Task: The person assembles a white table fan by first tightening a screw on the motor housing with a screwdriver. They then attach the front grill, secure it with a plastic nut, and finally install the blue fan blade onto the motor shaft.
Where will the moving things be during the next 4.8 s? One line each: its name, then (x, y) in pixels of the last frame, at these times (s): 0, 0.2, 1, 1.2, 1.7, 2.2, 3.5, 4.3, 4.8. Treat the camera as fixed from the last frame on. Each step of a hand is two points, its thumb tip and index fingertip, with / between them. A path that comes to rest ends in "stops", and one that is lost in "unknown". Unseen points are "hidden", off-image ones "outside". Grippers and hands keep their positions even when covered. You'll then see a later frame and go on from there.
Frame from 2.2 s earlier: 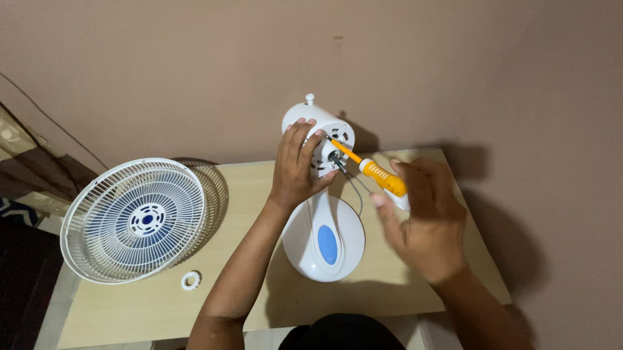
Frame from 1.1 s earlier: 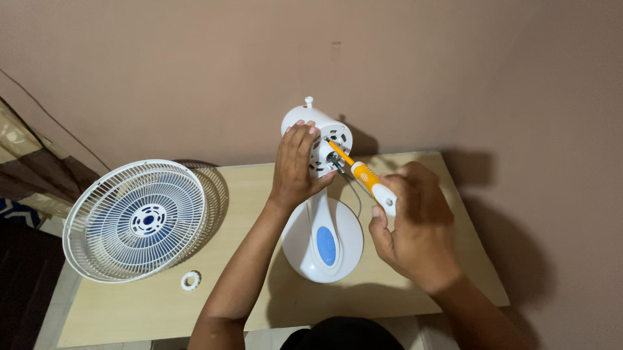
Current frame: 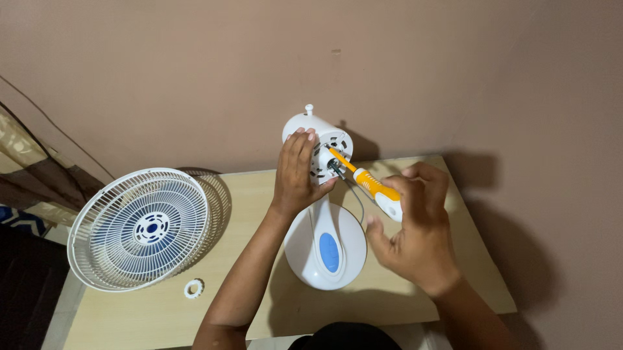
orange and white screwdriver: (367, 181) (368, 177) (375, 176) (372, 174) (369, 172) (365, 172) (362, 170) (353, 175) (350, 177)
left hand: (335, 176)/(312, 135) (335, 177)/(312, 134) (336, 174)/(310, 133) (336, 174)/(310, 132) (338, 177)/(305, 130) (329, 176)/(280, 129) (329, 175)/(284, 125) stops
right hand: (376, 212)/(395, 186) (374, 199)/(396, 178) (378, 195)/(404, 163) (384, 198)/(398, 170) (374, 192)/(388, 171) (367, 203)/(385, 170) (366, 193)/(385, 166) (368, 215)/(358, 187) (355, 227)/(393, 219)

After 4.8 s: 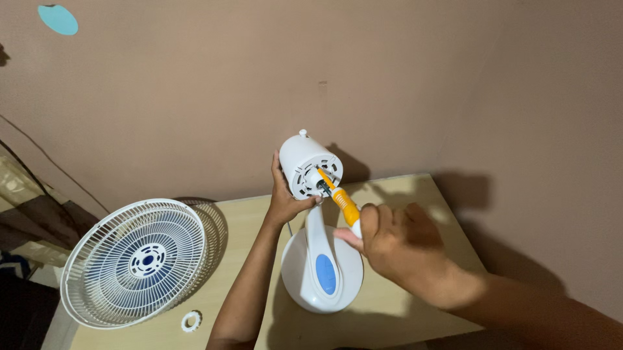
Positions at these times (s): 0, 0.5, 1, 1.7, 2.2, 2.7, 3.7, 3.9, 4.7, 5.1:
orange and white screwdriver: (342, 198) (347, 187) (343, 192) (344, 190) (344, 186) (343, 189) (334, 199) (333, 199) (331, 201) (343, 203)
left hand: (319, 199)/(275, 151) (319, 198)/(276, 150) (321, 201)/(278, 151) (320, 199)/(276, 151) (320, 198)/(276, 151) (320, 198)/(276, 151) (317, 198)/(273, 155) (317, 201)/(297, 164) (315, 198)/(302, 167) (317, 200)/(304, 166)
right hand: (350, 246)/(386, 235) (351, 222)/(381, 188) (361, 225)/(356, 195) (346, 220)/(364, 193) (352, 218)/(364, 187) (357, 228)/(349, 198) (338, 228)/(357, 214) (337, 229)/(354, 211) (323, 218)/(351, 223) (341, 225)/(364, 205)

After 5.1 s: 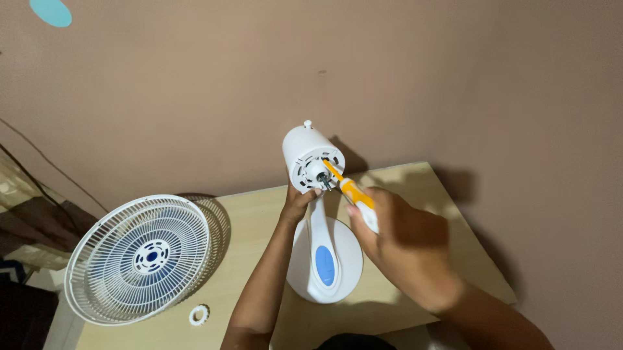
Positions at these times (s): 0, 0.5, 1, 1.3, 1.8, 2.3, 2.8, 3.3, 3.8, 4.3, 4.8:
orange and white screwdriver: (350, 191) (341, 247) (309, 271) (305, 285) (326, 278) (373, 263) (383, 265) (374, 243) (364, 237) (359, 233) (357, 232)
small metal screw: hidden hidden (258, 281) (259, 281) (270, 266) (315, 229) (333, 221) (338, 194) (332, 192) stops
left hand: (319, 191)/(305, 157) (301, 222)/(270, 192) (250, 293)/(246, 284) (256, 283)/(256, 279) (254, 262)/(259, 261) (305, 226)/(314, 227) (326, 217)/(335, 221) (333, 195)/(341, 195) (328, 193)/(336, 194) (329, 193)/(337, 194) (344, 211)/(350, 209)
right hand: (349, 213)/(372, 192) (362, 259)/(363, 241) (321, 272)/(323, 263) (316, 283)/(316, 277) (344, 277)/(339, 277) (394, 271)/(386, 264) (396, 287)/(404, 272) (378, 272)/(391, 253) (369, 266)/(381, 247) (364, 262)/(377, 244) (362, 264)/(373, 239)

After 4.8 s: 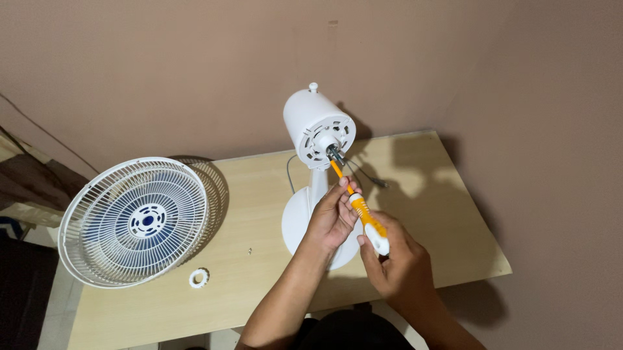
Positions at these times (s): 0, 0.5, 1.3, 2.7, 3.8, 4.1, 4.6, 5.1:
left hand: (343, 181)/(350, 179) (343, 175)/(346, 178) (348, 202)/(357, 186) (341, 199)/(352, 186) (342, 213)/(356, 190) (351, 201)/(359, 192) (349, 193)/(357, 187) (341, 195)/(354, 190)
right hand: (362, 238)/(375, 213) (355, 242)/(370, 212) (363, 232)/(377, 211) (356, 254)/(371, 226) (359, 245)/(379, 228) (364, 249)/(377, 226) (363, 243)/(379, 221) (363, 238)/(380, 221)

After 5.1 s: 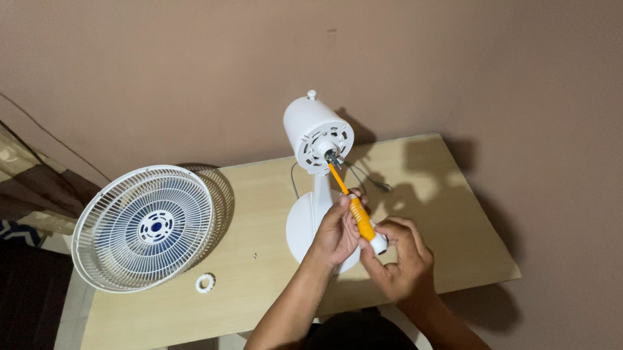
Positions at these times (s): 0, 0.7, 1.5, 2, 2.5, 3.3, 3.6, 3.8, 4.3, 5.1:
orange and white screwdriver: (356, 207) (355, 202) (358, 208) (357, 208) (349, 212) (361, 230) (339, 255) (328, 261) (299, 282) (306, 295)
left hand: (344, 200)/(357, 195) (347, 205)/(359, 186) (316, 149)/(275, 102) (315, 158)/(295, 110) (312, 159)/(293, 111) (290, 167)/(261, 134) (257, 233)/(254, 224) (247, 260)/(243, 253) (258, 263)/(249, 258) (253, 264)/(253, 265)
right hand: (364, 244)/(381, 227) (367, 239)/(381, 219) (361, 232)/(364, 207) (360, 220)/(359, 204) (367, 225)/(349, 212) (382, 248)/(363, 231) (355, 261)/(341, 255) (341, 265)/(329, 261) (312, 284)/(300, 281) (317, 303)/(308, 293)

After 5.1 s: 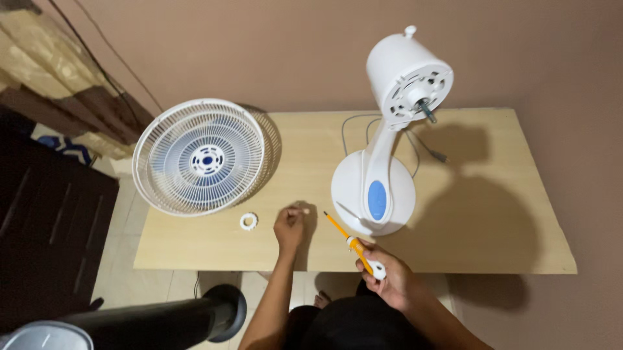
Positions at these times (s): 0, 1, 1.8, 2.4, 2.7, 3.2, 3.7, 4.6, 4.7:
orange and white screwdriver: (355, 245) (437, 231) (492, 195) (487, 162) (483, 157) (487, 154) (488, 152) (495, 144) (491, 147)
small metal screw: (305, 211) (386, 194) (447, 135) (436, 107) (436, 106) (440, 103) (444, 101) stops
left hand: (299, 211)/(300, 211) (378, 190)/(377, 186) (442, 135)/(448, 133) (434, 111)/(442, 108) (432, 106)/(441, 105) (436, 104)/(444, 104) (453, 132)/(460, 126) (460, 134)/(468, 126) (466, 139)/(472, 126)
right hand: (368, 253)/(356, 244) (454, 251)/(438, 225) (501, 218)/(494, 189) (489, 185)/(494, 155) (486, 182)/(490, 152) (488, 177)/(492, 148) (498, 175)/(502, 153) (508, 171)/(523, 152) (515, 168)/(522, 153)

